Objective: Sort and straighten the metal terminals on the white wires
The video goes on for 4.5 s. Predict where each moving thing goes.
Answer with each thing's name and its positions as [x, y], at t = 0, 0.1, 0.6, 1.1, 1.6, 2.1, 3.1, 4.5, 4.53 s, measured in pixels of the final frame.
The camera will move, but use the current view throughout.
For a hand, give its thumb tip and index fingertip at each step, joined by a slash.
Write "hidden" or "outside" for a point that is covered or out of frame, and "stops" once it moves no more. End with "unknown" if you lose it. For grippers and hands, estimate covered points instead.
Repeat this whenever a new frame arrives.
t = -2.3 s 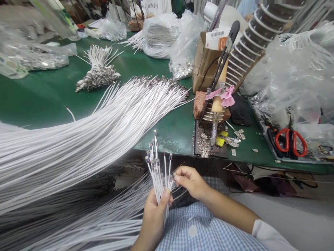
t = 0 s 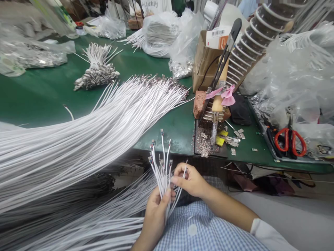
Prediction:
bunch of white wires with metal terminals: [164, 181] [164, 181] [165, 183] [167, 184] [167, 184] [165, 184] [167, 185] [158, 188] [158, 188]
left hand: [169, 189]/[171, 188] [169, 189]/[172, 188] [170, 191]/[171, 189] [172, 192]/[172, 189] [171, 191]/[174, 191] [170, 190]/[171, 186] [172, 193]/[173, 189] [161, 184]/[163, 178] [162, 184]/[163, 177]
right hand: [172, 179]/[177, 179] [172, 178]/[174, 178] [174, 175]/[176, 177] [173, 172]/[178, 177] [170, 177]/[173, 177] [171, 179]/[178, 182] [173, 172]/[179, 177] [170, 198]/[167, 191] [170, 198]/[166, 192]

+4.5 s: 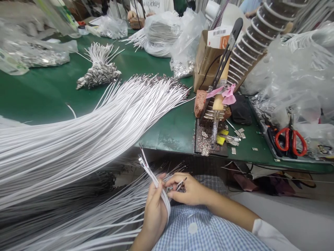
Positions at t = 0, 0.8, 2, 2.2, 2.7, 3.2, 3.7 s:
bunch of white wires with metal terminals: [159, 185] [164, 184] [171, 182] [172, 183] [174, 185] [176, 187] [176, 188]
left hand: [162, 182]/[163, 175] [170, 186]/[173, 188] [174, 190]/[177, 194] [175, 190]/[177, 191] [175, 194]/[178, 197] [175, 190]/[178, 195] [171, 187]/[177, 189]
right hand: [170, 196]/[166, 189] [178, 187]/[177, 185] [173, 181]/[180, 182] [172, 183]/[177, 183] [178, 171]/[179, 173] [176, 183]/[179, 185] [174, 186]/[183, 186]

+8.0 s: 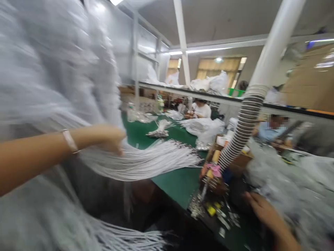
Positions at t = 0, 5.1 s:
right hand: [245, 194]/[245, 202] [275, 191]/[263, 189]

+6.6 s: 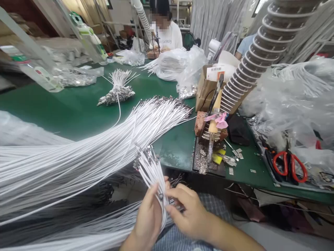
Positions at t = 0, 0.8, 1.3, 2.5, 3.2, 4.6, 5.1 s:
thick bunch of white wires with metal terminals: [154, 178] [142, 167] [156, 182] hidden [189, 161] [192, 162] [169, 177]
left hand: [159, 181]/[165, 178] [155, 179]/[156, 174] [169, 185]/[172, 186] unknown
right hand: [171, 206]/[164, 197] [191, 203]/[193, 203] [187, 205]/[185, 202] [213, 182]/[206, 187] [214, 174]/[213, 176] [216, 174]/[214, 176] [210, 199]/[212, 201]

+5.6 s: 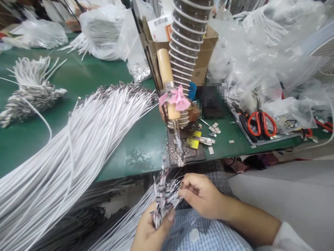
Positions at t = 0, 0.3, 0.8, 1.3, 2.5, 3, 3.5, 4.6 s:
thick bunch of white wires with metal terminals: [163, 199] [158, 198] [161, 197] [158, 196] [153, 198] [159, 195] [166, 197] [155, 196]
left hand: [173, 211]/[169, 220] [168, 209]/[170, 209] [171, 208]/[172, 210] [169, 206]/[169, 203] [168, 206]/[164, 201] [167, 203]/[166, 200] [172, 209]/[170, 208] [164, 203]/[167, 201]
right hand: [181, 193]/[184, 197] [186, 192]/[184, 189] [188, 189]/[184, 183] [186, 207]/[190, 208] [177, 199]/[178, 194] [183, 187]/[178, 182] [182, 185]/[180, 181] [186, 201]/[187, 203]

